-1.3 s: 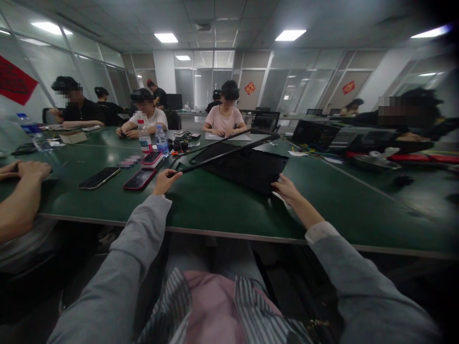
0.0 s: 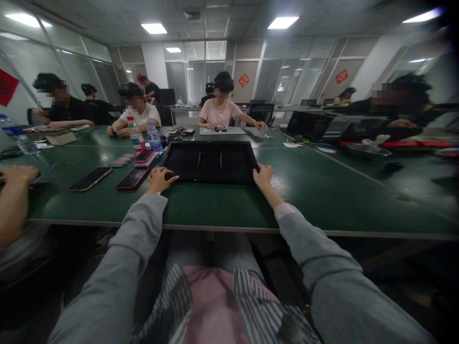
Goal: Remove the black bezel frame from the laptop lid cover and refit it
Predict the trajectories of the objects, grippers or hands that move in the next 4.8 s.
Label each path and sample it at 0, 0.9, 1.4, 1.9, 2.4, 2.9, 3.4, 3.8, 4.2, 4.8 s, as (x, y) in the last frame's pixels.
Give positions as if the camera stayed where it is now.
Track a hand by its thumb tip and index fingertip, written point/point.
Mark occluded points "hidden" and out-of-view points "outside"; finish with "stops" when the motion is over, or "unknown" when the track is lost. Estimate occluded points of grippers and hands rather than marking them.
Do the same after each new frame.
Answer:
left hand: (176, 176)/(171, 173) (159, 173)/(156, 172) (159, 170)/(156, 169) (160, 173)/(155, 170) (160, 169)/(157, 166) (159, 172)/(157, 170) (160, 172)/(157, 171) (160, 170)/(158, 173) (182, 169)/(180, 161) (183, 172)/(184, 169)
right hand: (255, 169)/(256, 164) (254, 170)/(254, 165) (254, 169)/(255, 164) (254, 169)/(254, 165) (255, 169)/(256, 164) (255, 169)/(256, 165) (256, 169)/(257, 165) (258, 168)/(259, 164) (220, 169)/(226, 160) (215, 171)/(217, 164)

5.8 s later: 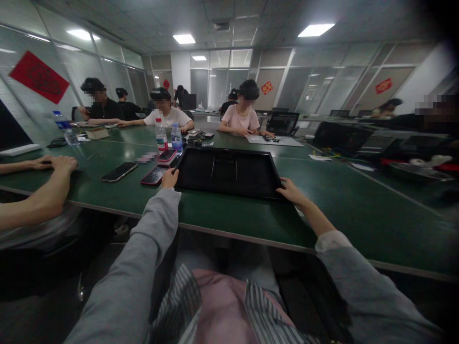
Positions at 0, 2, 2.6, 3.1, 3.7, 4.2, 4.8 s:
black rectangular bezel frame: (227, 172) hidden hidden (232, 153) (227, 175) (226, 176) (231, 151)
black plastic lid cover panel: (227, 173) hidden (371, 183) stops

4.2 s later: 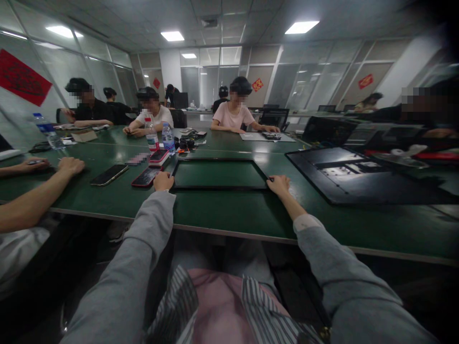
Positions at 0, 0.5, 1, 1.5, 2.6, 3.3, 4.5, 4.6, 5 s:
black rectangular bezel frame: (219, 174) (222, 149) (221, 168) (220, 174) (215, 140) (211, 116) (223, 161) (224, 162) (222, 168)
black plastic lid cover panel: (356, 173) (356, 173) (356, 173) (356, 173) hidden hidden (222, 169) stops
right hand: (268, 181)/(269, 179) (278, 169)/(281, 162) (271, 176)/(273, 175) (269, 180)/(271, 178) unknown

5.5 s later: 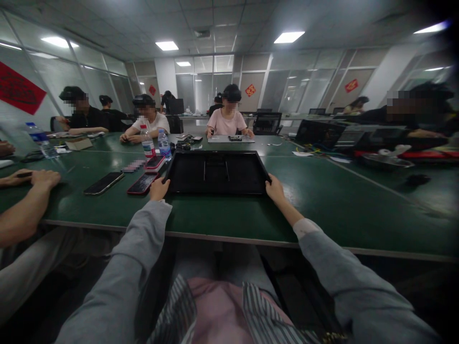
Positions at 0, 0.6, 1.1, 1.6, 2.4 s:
left hand: (168, 180)/(164, 179) (169, 180)/(166, 179) (169, 177)/(164, 175) (194, 181)/(194, 175) (167, 176)/(162, 174)
right hand: (267, 181)/(266, 174) (266, 179)/(265, 173) (266, 178)/(268, 172) (228, 178)/(229, 168) (259, 184)/(259, 176)

